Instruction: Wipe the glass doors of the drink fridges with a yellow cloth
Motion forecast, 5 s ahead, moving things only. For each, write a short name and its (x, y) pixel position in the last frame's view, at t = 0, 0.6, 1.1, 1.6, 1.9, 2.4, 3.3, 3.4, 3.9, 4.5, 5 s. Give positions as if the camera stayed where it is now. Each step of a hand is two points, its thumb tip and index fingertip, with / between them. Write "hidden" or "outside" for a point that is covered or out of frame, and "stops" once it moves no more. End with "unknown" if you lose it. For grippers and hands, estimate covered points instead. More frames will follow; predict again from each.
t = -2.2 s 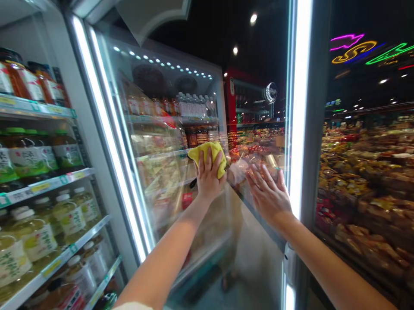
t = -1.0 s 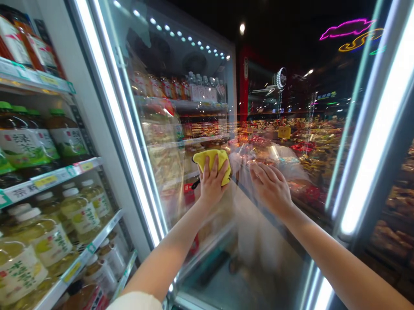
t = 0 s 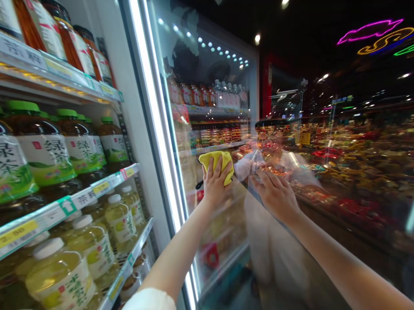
yellow cloth: (216, 166) (186, 165) (182, 177) (182, 181) (187, 171) (194, 171) (213, 164) (229, 170) (249, 174) (283, 197) (312, 201)
left hand: (229, 180)/(229, 164) (202, 168)/(191, 156) (196, 177)/(184, 167) (195, 182)/(183, 173) (198, 178)/(192, 165) (210, 175)/(197, 164) (233, 173)/(223, 157) (247, 182)/(242, 164) (269, 187)/(265, 169) (289, 211)/(305, 201) (318, 215)/(341, 207)
right hand: (259, 187)/(252, 177) (238, 183)/(230, 174) (239, 185)/(232, 176) (239, 187)/(232, 178) (239, 188)/(232, 178) (240, 187)/(230, 176) (265, 191)/(252, 184) (268, 194)/(256, 188) (302, 202)/(289, 196) (354, 220)/(334, 213) (384, 228)/(358, 219)

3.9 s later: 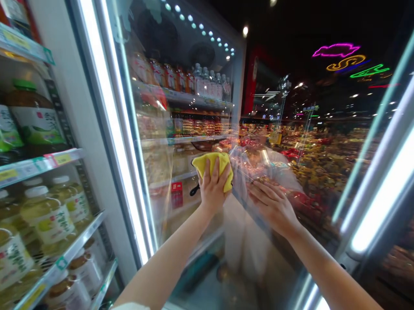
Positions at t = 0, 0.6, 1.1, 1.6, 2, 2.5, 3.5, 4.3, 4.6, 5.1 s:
yellow cloth: (213, 171) (242, 194) (264, 198) (279, 205) (286, 201) (313, 206) (319, 225) (251, 220) (230, 199) (202, 201)
left hand: (230, 184)/(228, 166) (246, 206)/(259, 198) (268, 211)/(285, 203) (282, 215)/(300, 207) (293, 214)/(308, 203) (319, 221)/(337, 210) (313, 234)/(337, 231) (264, 229)/(264, 210) (243, 210)/(243, 192) (218, 208)/(210, 193)
right hand: (255, 199)/(245, 193) (292, 214)/(279, 209) (312, 220)/(296, 214) (328, 225)/(313, 217) (341, 224)/(328, 219) (381, 239)/(362, 230) (383, 247)/(368, 243) (326, 235)/(324, 214) (311, 236)/(312, 215) (265, 232)/(261, 211)

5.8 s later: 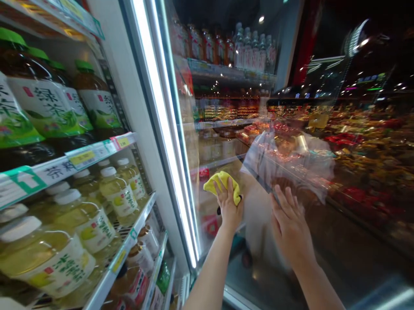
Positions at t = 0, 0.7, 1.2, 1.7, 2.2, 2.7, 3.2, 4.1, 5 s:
yellow cloth: (223, 187) (194, 177) (189, 177) (186, 174) (198, 190) (216, 186) (230, 200) (251, 191) (288, 195)
left hand: (238, 195)/(229, 178) (208, 183)/(198, 170) (202, 183)/(192, 171) (199, 180)/(191, 168) (211, 193)/(201, 181) (233, 197)/(229, 182) (241, 216)/(244, 200) (254, 204)/(264, 192) (286, 203)/(305, 197)
right hand: (274, 212)/(271, 192) (229, 204)/(221, 191) (226, 205)/(216, 194) (229, 204)/(216, 194) (236, 209)/(218, 199) (291, 240)/(278, 222) (288, 222)/(275, 206) (317, 215)/(298, 202) (333, 218)/(314, 207)

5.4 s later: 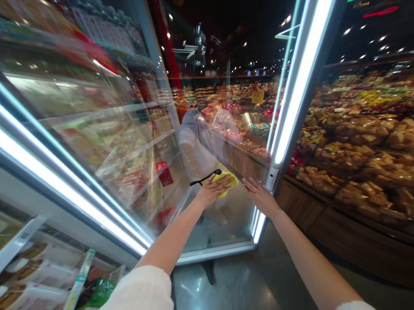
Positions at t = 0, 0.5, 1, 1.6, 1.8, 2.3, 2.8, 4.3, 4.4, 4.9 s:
yellow cloth: (224, 183) (243, 182) (256, 174) (245, 169) (243, 192) (221, 186) (193, 192) (156, 209) (147, 208) (123, 205)
left hand: (220, 189)/(233, 184) (237, 187)/(254, 182) (255, 182)/(267, 177) (243, 185)/(254, 176) (238, 195)/(250, 190) (220, 197)/(228, 186) (196, 205)/(201, 192) (169, 214)/(167, 204) (161, 210)/(157, 200) (145, 203)/(132, 195)
right hand: (255, 194)/(241, 187) (269, 195)/(257, 187) (278, 195)/(265, 188) (278, 193)/(265, 186) (277, 195)/(263, 188) (263, 195)/(250, 189) (225, 205)/(211, 200) (197, 208)/(191, 196) (196, 203)/(191, 194) (180, 208)/(173, 203)

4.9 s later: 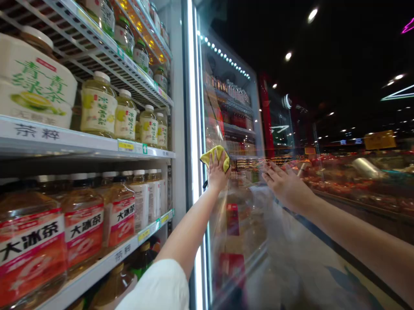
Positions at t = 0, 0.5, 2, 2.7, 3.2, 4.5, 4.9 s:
yellow cloth: (215, 159) (206, 153) (251, 191) (253, 158) (278, 163) (384, 173) (409, 145)
left hand: (230, 168)/(224, 154) (220, 160)/(211, 147) (263, 209)/(266, 187) (271, 169)/(265, 149) (295, 181)/(295, 159) (412, 206)/outside outside
right hand: (270, 182)/(260, 174) (271, 183)/(261, 175) (306, 186)/(286, 179) (336, 185)/(314, 174) (365, 185)/(336, 176) outside outside

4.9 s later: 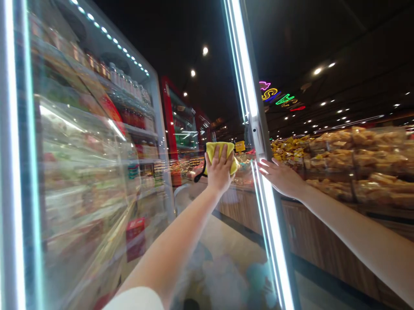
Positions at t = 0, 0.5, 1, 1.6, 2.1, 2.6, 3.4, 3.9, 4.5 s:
yellow cloth: (221, 158) (243, 159) (248, 177) (227, 211) (206, 215) (174, 220) (103, 246) (89, 250) (61, 237)
left hand: (234, 173)/(234, 153) (251, 174)/(255, 158) (256, 195)/(260, 178) (229, 224)/(241, 211) (207, 233)/(219, 216) (179, 240)/(186, 217) (126, 254)/(123, 228) (116, 253)/(110, 228) (90, 246)/(81, 224)
right hand: (269, 176)/(259, 173) (271, 176)/(261, 173) (282, 174)/(265, 171) (256, 189)/(243, 183) (239, 194)/(225, 187) (210, 203)/(197, 197) (169, 225)/(157, 220) (158, 227)/(147, 222) (159, 227)/(147, 223)

